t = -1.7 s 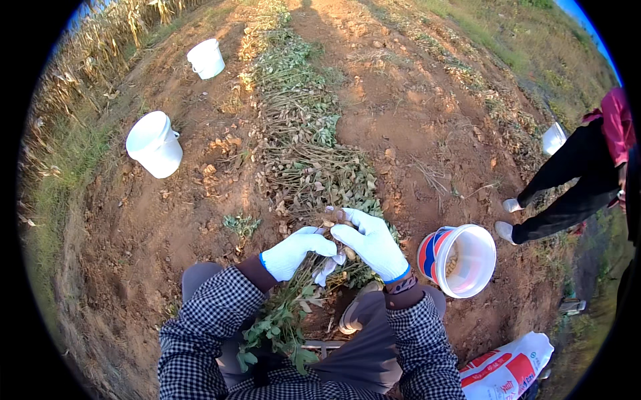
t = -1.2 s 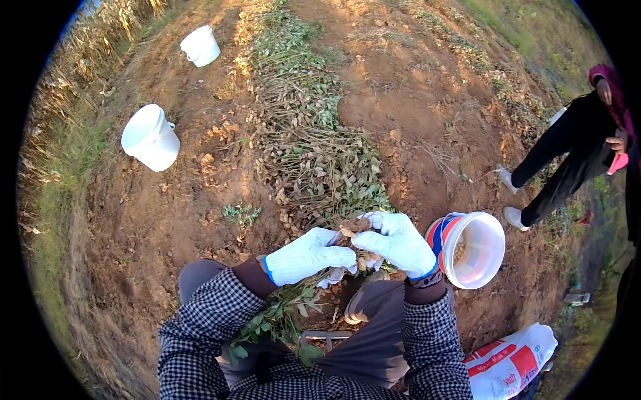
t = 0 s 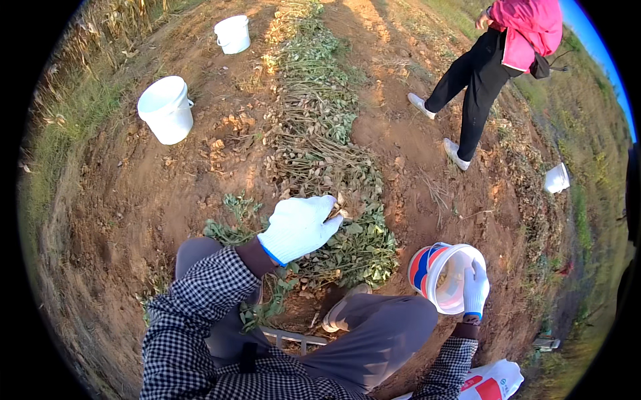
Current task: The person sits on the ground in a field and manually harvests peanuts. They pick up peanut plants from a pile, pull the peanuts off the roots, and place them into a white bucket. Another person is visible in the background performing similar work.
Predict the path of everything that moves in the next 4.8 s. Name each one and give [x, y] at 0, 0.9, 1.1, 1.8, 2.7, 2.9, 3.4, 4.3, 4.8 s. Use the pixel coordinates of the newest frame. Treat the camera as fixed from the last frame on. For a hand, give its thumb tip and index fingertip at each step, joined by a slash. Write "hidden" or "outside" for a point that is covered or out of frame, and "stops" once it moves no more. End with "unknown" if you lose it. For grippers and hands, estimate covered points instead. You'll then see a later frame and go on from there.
leafy peanut plant with few pods: [280, 250] hidden hidden [147, 293] [147, 293] [147, 293] [147, 293] hidden hidden
leafy peanut plant with many pods: hidden hidden hidden hidden [364, 245] [369, 221] [292, 242] [279, 234] [277, 230]
left hand: [340, 221]/[326, 209] [237, 164]/[228, 142] [92, 175]/[80, 167] [242, 356]/[267, 350] [228, 272]/[238, 257] [234, 241]/[241, 218] [316, 213]/[303, 212] [289, 200]/[290, 205] [267, 220]/[277, 206]
right hand: [468, 269]/[473, 260] [342, 234]/[338, 224] [335, 248]/[331, 238] [347, 254]/[345, 243] [346, 250]/[347, 243] [372, 211]/[379, 201] [318, 236]/[311, 231] [307, 260]/[302, 256] [325, 263]/[326, 265]

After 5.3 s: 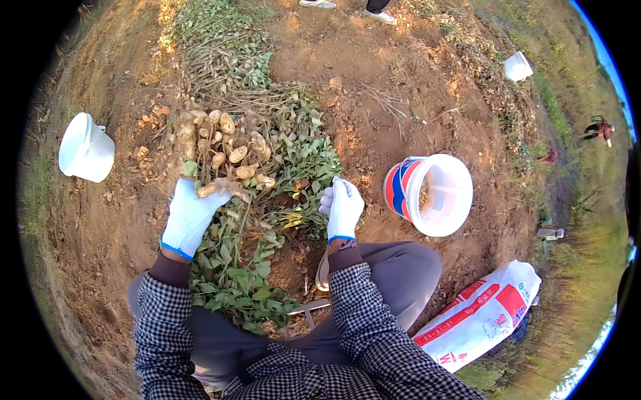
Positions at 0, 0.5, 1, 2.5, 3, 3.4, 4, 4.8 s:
leafy peanut plant with many pods: [226, 220] [250, 232] [250, 229] [266, 269] [281, 261] [256, 267] [266, 254] [233, 246]
left hand: [227, 196]/[206, 186] [266, 203]/[238, 176] [256, 210]/[234, 193] [262, 238]/[285, 227] [287, 222]/[301, 246] [250, 215]/[264, 240] [250, 206]/[265, 218] [231, 198]/[242, 197]
right hand: [342, 181]/[337, 182] [393, 172]/[392, 157] [279, 142]/[279, 131] [307, 164]/[285, 153] [311, 163]/[305, 155] [300, 174]/[282, 152] [311, 165]/[303, 161] [449, 179]/[442, 178]

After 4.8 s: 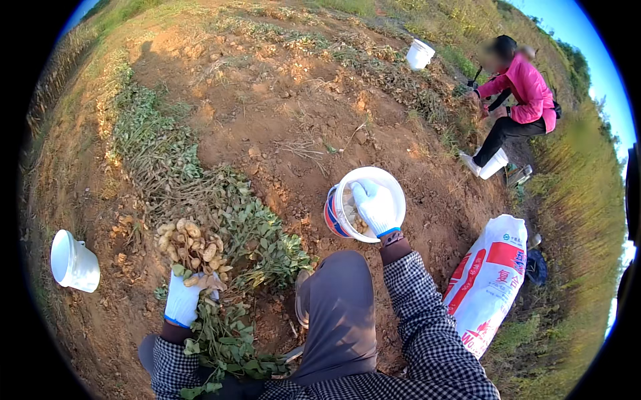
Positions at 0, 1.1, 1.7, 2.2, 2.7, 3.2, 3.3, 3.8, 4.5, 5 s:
leafy peanut plant with many pods: [205, 305] [222, 295] [232, 283] [237, 282] [212, 287] [212, 284] [223, 289] [241, 307] [234, 291] [232, 297]
left hand: [192, 268]/[199, 265] [242, 273]/[216, 254] [238, 270]/[217, 250] [247, 271]/[227, 248] [220, 273]/[200, 255] [225, 266]/[209, 246] [237, 274]/[225, 251] [265, 303]/[258, 282] [264, 277]/[249, 265] [255, 283]/[228, 256]
right hand: [353, 188]/[351, 190] [220, 224]/[227, 213] [238, 208]/[236, 208] [247, 198]/[246, 199] [315, 161]/[313, 165] [304, 195]/[314, 170] [249, 227]/[245, 189] [246, 286]/[255, 274] [241, 215]/[244, 227] [356, 157]/[344, 166]

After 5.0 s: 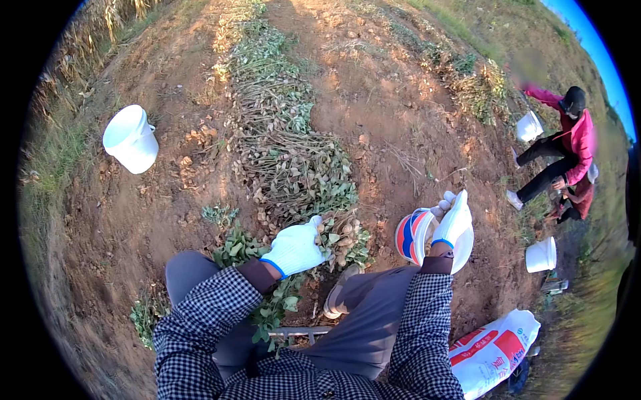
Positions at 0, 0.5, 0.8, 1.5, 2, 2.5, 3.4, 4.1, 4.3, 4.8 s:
leafy peanut plant with many pods: [295, 255] [288, 251] [283, 246] [294, 255] [290, 266] [268, 267] [270, 260] stops
left hand: [327, 254]/[313, 218] [310, 235]/[302, 206] [281, 207]/[291, 201] [306, 228]/[313, 237] [292, 237]/[306, 224] [244, 214]/[285, 235] [251, 219]/[279, 241] [248, 220]/[278, 240] [251, 221]/[278, 241] [267, 222]/[281, 232]
right hand: [462, 193]/[447, 195] [345, 197]/[339, 201] [329, 195]/[324, 211] [460, 231]/[465, 224] [358, 224]/[351, 199] [329, 238]/[319, 219] [334, 232]/[324, 232] [331, 227]/[326, 236] [326, 225]/[319, 213] [328, 222]/[320, 217]

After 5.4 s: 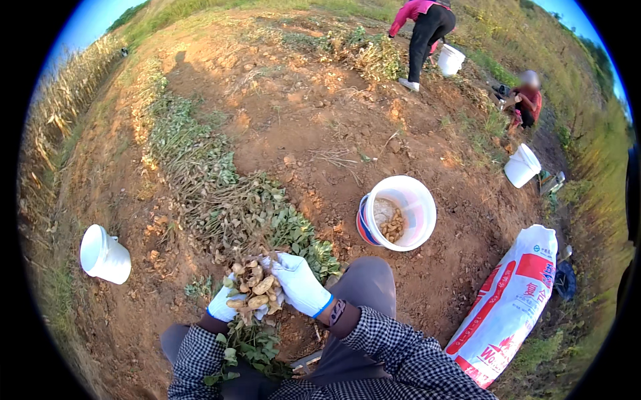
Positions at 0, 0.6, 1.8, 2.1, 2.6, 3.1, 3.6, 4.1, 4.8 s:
leafy peanut plant with many pods: [248, 312] [252, 317] [241, 313] [232, 289] [229, 283] [229, 286] [236, 288] [223, 278] [225, 273]
left hand: [251, 295]/[257, 274] [255, 304]/[255, 273] [270, 322]/[272, 287] [255, 281]/[233, 249] [246, 264]/[231, 246] [245, 269]/[233, 253] [256, 272]/[253, 257] [231, 257]/[218, 235] [240, 254]/[220, 231]
right hand: [266, 261]/[257, 263] [262, 272]/[256, 263] [370, 254]/[362, 258] [406, 196]/[406, 189] [243, 251]/[258, 222] [255, 257]/[267, 259] [274, 273]/[280, 282] [296, 291]/[297, 275] [272, 256]/[279, 236]

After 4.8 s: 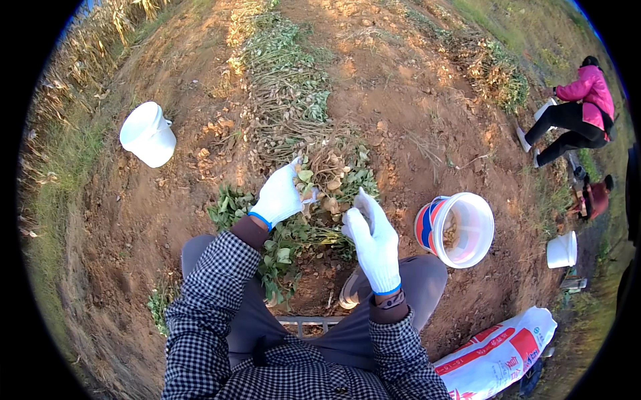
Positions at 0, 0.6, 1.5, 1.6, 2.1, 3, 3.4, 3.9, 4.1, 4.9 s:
leafy peanut plant with many pods: [290, 205] [279, 201] [282, 202] [273, 202] [295, 205] [283, 206] [289, 221] [274, 209] [297, 222] [291, 221]
left hand: [318, 194]/[305, 161] [304, 183]/[291, 157] [301, 191]/[289, 161] [296, 187]/[283, 156] [298, 175]/[307, 162] [284, 173]/[300, 161] [313, 220]/[327, 180] [297, 201]/[291, 160] [284, 198]/[283, 196] [316, 210]/[323, 186]
right hand: [358, 212]/[369, 196] [321, 247]/[313, 236] [303, 263]/[289, 279] [376, 265]/[361, 264] [376, 213]/[377, 199] [376, 194]/[373, 176] [349, 198]/[344, 203] [445, 221]/[431, 225] [482, 228]/[486, 222] [342, 228]/[330, 241]

